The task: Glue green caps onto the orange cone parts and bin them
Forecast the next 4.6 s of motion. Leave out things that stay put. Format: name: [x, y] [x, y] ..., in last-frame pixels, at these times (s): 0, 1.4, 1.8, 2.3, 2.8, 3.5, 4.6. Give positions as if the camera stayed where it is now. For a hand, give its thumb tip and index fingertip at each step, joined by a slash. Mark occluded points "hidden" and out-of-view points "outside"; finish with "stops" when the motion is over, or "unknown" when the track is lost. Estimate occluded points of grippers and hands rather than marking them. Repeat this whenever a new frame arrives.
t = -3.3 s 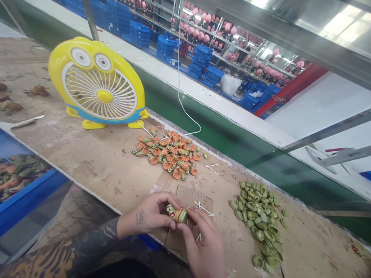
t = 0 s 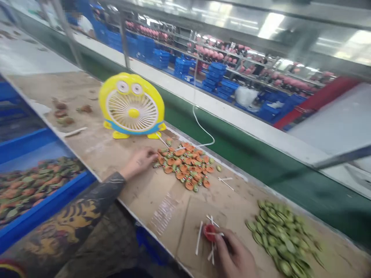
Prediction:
orange toy body with green head: [157, 158] [190, 226] [192, 222] [193, 223] [192, 222] stops
white cotton swab: [215, 234] [209, 234] [221, 237] [216, 235] [210, 232] [228, 243] [211, 229]
left hand: [158, 154]/[156, 156] [194, 233]/[196, 226] [193, 230]/[196, 220] [192, 230]/[196, 219] [193, 230]/[198, 218] [187, 230]/[192, 220] [189, 230]/[194, 219]
right hand: [215, 236]/[212, 234] [214, 238]/[209, 236] [224, 237]/[220, 239] [222, 238]/[217, 237] [216, 240]/[210, 236] [230, 240]/[226, 241] [216, 235]/[211, 231]

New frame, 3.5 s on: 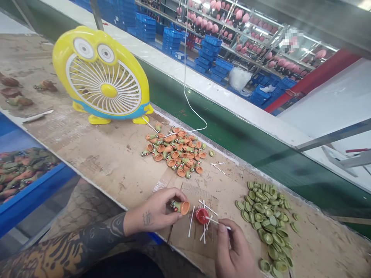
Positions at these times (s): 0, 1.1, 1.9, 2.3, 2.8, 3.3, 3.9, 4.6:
orange toy body with green head: [181, 207] [181, 207] [179, 198] [178, 201] [178, 199] [180, 197] [179, 199] [177, 198]
green cap: [232, 266] [232, 266] [232, 266] [232, 266] [232, 266] [250, 275] outside [245, 259]
white cotton swab: [218, 223] [202, 213] [213, 218] [197, 210] [207, 212] [211, 220] stops
left hand: [178, 216]/[183, 205] [180, 216]/[186, 205] [181, 205]/[183, 196] [181, 209]/[183, 201] [181, 201]/[179, 204] [182, 199]/[182, 198] [182, 203]/[181, 201] [179, 204]/[179, 197]
right hand: [220, 222]/[217, 221] [207, 219]/[202, 215] [217, 219]/[212, 219] [203, 212]/[197, 211] [216, 217]/[211, 214] [253, 241]/[250, 229] [262, 277]/outside [244, 265]/[244, 252]

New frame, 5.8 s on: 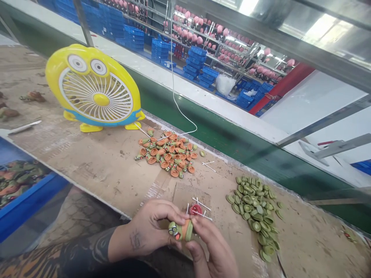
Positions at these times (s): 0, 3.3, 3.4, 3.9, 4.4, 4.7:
orange toy body with green head: [142, 154] [137, 153] [131, 153] [179, 203] [178, 206] [177, 207]
white cotton swab: [204, 216] [204, 216] [202, 215] [207, 216] [208, 213] [192, 214]
left hand: [184, 249]/[184, 228] [139, 158]/[142, 150] [136, 158]/[136, 150] [180, 209]/[182, 197] [178, 211]/[182, 206] [179, 212]/[182, 208]
right hand: [190, 241]/[190, 223] [208, 221]/[206, 213] [205, 219]/[202, 212] [206, 216]/[201, 214] [211, 215]/[206, 216] [197, 216]/[193, 215]

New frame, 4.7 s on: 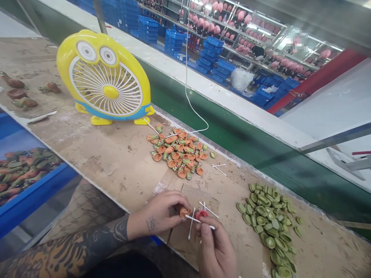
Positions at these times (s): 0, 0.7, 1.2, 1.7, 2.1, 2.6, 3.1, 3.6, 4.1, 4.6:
orange toy body with green head: [183, 212] [186, 210] [186, 210] [185, 211] [181, 207] [184, 210] [183, 211] [183, 207] [180, 203] [180, 205]
white cotton swab: [200, 222] [216, 223] [217, 224] [201, 220] [213, 223] [221, 227] [200, 221] [215, 222] [218, 225] [199, 215]
left hand: [185, 216]/[189, 213] [184, 218]/[191, 208] [185, 217]/[191, 209] [184, 219]/[191, 208] [182, 214]/[193, 201] [182, 219]/[189, 207] [182, 220]/[191, 210] [183, 217]/[191, 205] [183, 216]/[181, 201] [183, 218]/[185, 205]
right hand: [204, 225]/[199, 222] [218, 223]/[212, 223] [219, 225]/[214, 224] [205, 223]/[199, 220] [215, 225]/[210, 222] [224, 229]/[218, 227] [205, 224]/[199, 222] [218, 224]/[212, 223] [221, 226]/[215, 224] [204, 216]/[198, 214]

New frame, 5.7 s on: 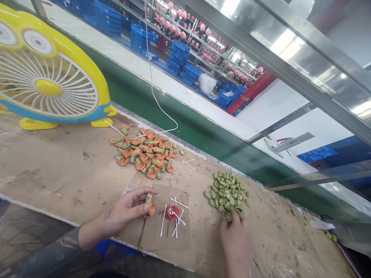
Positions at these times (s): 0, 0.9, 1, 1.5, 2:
green cap: [228, 216] [203, 225] [202, 225] [191, 220] [154, 211]
left hand: [151, 203]/[156, 193] [152, 215]/[156, 199] [151, 217]/[156, 200] [152, 221]/[157, 204] [148, 223]/[150, 208]
right hand: [225, 214]/[228, 207] [201, 226]/[199, 220] [199, 226]/[199, 221] [191, 228]/[195, 217] [157, 218]/[156, 213]

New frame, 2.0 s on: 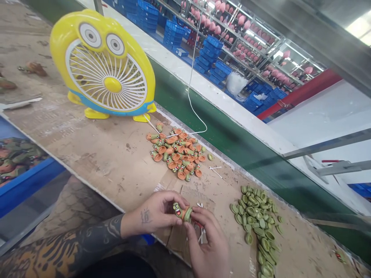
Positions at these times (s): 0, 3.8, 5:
left hand: [183, 226]/[184, 210] [25, 151]/[52, 153] [156, 165]/[159, 163]

